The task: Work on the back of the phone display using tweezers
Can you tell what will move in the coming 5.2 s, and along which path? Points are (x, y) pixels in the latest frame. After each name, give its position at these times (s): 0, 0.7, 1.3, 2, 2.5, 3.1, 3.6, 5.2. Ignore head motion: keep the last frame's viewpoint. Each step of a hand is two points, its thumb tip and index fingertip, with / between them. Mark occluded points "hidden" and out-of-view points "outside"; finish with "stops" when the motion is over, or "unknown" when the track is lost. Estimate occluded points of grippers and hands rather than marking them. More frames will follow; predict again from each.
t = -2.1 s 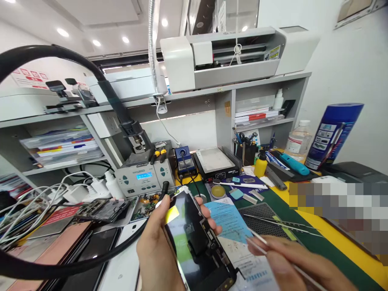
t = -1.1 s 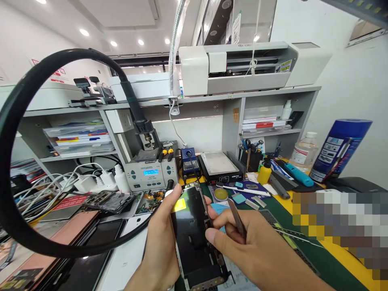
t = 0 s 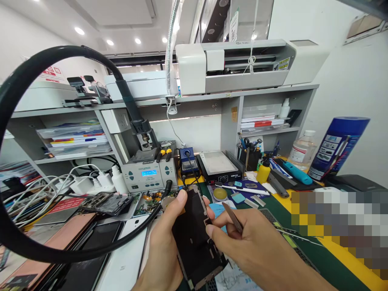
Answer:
black phone display panel: (196, 237) (196, 238) (193, 236) (184, 230) (188, 233) (180, 226) (174, 225) (177, 231)
metal tweezers: (233, 219) (236, 216) (230, 226) (234, 224) (232, 215) (265, 208) (272, 212) hidden
left hand: (187, 191)/(205, 199) (187, 191)/(205, 199) (186, 192)/(205, 200) (169, 192)/(190, 196) (169, 197)/(191, 198) (157, 189)/(178, 189) (154, 190)/(170, 188) (152, 188)/(163, 188)
right hand: (211, 228)/(224, 246) (214, 235)/(230, 246) (210, 231)/(233, 249) (208, 236)/(219, 246) (207, 240)/(228, 244) (261, 174)/(235, 202) (228, 216)/(227, 209) unknown

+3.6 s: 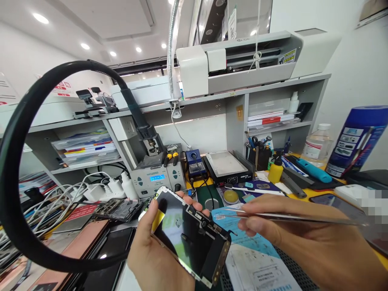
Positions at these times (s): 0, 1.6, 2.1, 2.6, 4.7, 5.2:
black phone display panel: (188, 234) (190, 240) (192, 241) (193, 241) (188, 236) (194, 235)
metal tweezers: (294, 218) hidden (263, 246) (263, 247) hidden (286, 211)
left hand: (165, 197)/(180, 194) (162, 195)/(173, 194) (163, 196)/(176, 196) (168, 196)/(179, 195) (164, 191)/(180, 192) (162, 182)/(186, 182)

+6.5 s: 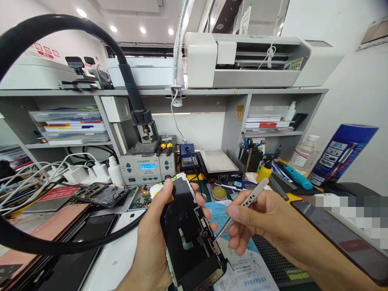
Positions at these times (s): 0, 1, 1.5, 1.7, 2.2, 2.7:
black phone display panel: (190, 233) (189, 232) (190, 233) (192, 235) (198, 237) (205, 216)
metal tweezers: (242, 208) (247, 206) (254, 203) (266, 204) (239, 200) (240, 187)
left hand: (176, 181)/(198, 189) (175, 184)/(195, 190) (176, 181)/(199, 188) (182, 181)/(205, 191) (194, 181)/(216, 195) (203, 188)/(215, 197)
right hand: (227, 209)/(231, 226) (230, 207)/(236, 222) (239, 195)/(246, 214) (249, 177)/(258, 210) (214, 220)/(223, 233) (217, 199)/(233, 209)

